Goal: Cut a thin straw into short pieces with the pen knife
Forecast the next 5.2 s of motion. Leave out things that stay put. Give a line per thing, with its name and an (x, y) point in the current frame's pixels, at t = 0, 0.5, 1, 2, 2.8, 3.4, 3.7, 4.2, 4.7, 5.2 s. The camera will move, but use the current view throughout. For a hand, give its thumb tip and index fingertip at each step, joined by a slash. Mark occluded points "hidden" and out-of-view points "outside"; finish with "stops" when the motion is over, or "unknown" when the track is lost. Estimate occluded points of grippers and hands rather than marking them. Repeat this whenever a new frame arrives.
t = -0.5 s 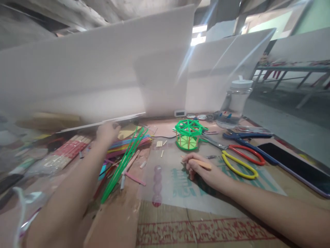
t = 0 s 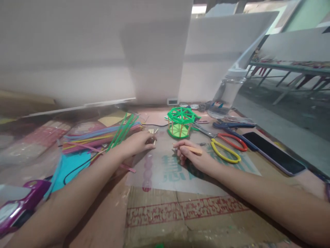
orange pen-shaped tool: (190, 149) (197, 149) (190, 154) (190, 154) (188, 152) stops
short thin straw piece: (154, 143) (173, 161) (173, 161) (172, 161) stops
left hand: (156, 148)/(157, 143) (177, 170)/(175, 159) (177, 169)/(174, 163) (176, 169)/(173, 162) (173, 169)/(172, 164) stops
right hand: (177, 146)/(174, 148) (180, 145)/(183, 151) (175, 153)/(183, 154) (176, 155)/(185, 156) (175, 154)/(184, 155) (173, 154)/(183, 155) stops

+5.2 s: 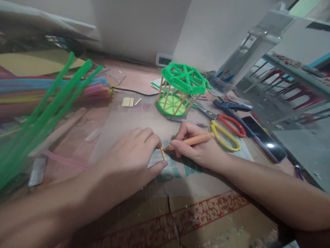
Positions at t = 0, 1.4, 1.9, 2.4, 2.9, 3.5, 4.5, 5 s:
right hand: (164, 145)/(180, 144) (165, 146)/(179, 144) (164, 147)/(180, 146) (162, 154)/(180, 149) (163, 154)/(180, 149) (163, 154)/(180, 149) (163, 144)/(178, 143) (163, 145)/(178, 143)

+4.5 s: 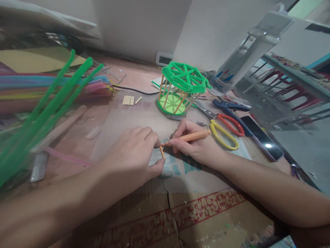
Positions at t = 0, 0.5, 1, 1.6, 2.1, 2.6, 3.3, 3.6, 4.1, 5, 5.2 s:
left hand: (158, 156)/(156, 150) (159, 155)/(155, 149) (159, 155)/(155, 147) (159, 154)/(159, 145) (159, 154)/(155, 147) (160, 154)/(157, 144) stops
right hand: (163, 142)/(178, 141) (163, 142)/(178, 141) (163, 144)/(176, 142) (164, 141)/(179, 140) (164, 140)/(178, 140) (163, 140)/(177, 140) (165, 135)/(180, 137) (164, 138)/(178, 139) (164, 139)/(178, 138) (163, 145)/(180, 143) (164, 144)/(181, 143)

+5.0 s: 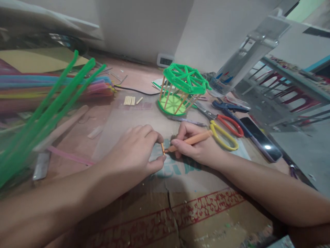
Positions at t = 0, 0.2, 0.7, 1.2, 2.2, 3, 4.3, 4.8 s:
right hand: (164, 145)/(180, 143) (165, 144)/(181, 143) (165, 144)/(180, 144) (164, 150)/(180, 146) (164, 156)/(180, 150) stops

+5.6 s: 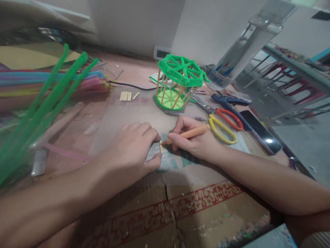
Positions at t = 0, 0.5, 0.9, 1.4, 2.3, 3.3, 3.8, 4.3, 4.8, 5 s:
right hand: (160, 141)/(177, 138) (159, 138)/(176, 136) (160, 135)/(177, 134) (160, 136)/(177, 135) (161, 144)/(177, 142) (160, 148)/(177, 143) (159, 142)/(176, 139) (159, 147)/(175, 142) stops

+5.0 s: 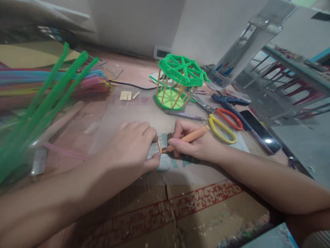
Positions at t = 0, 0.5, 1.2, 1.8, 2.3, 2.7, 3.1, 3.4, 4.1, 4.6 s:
orange pen-shaped tool: (186, 139) (186, 139) (185, 136) (184, 136) (184, 131) (184, 131) (184, 130) (184, 131) stops
right hand: (160, 149)/(177, 143) (160, 148)/(176, 143) (159, 144)/(175, 140) (159, 142)/(176, 139) (160, 136)/(176, 134) (160, 136)/(176, 134) (160, 134)/(176, 133) (160, 135)/(175, 133) (160, 138)/(176, 135) (162, 134)/(179, 135)

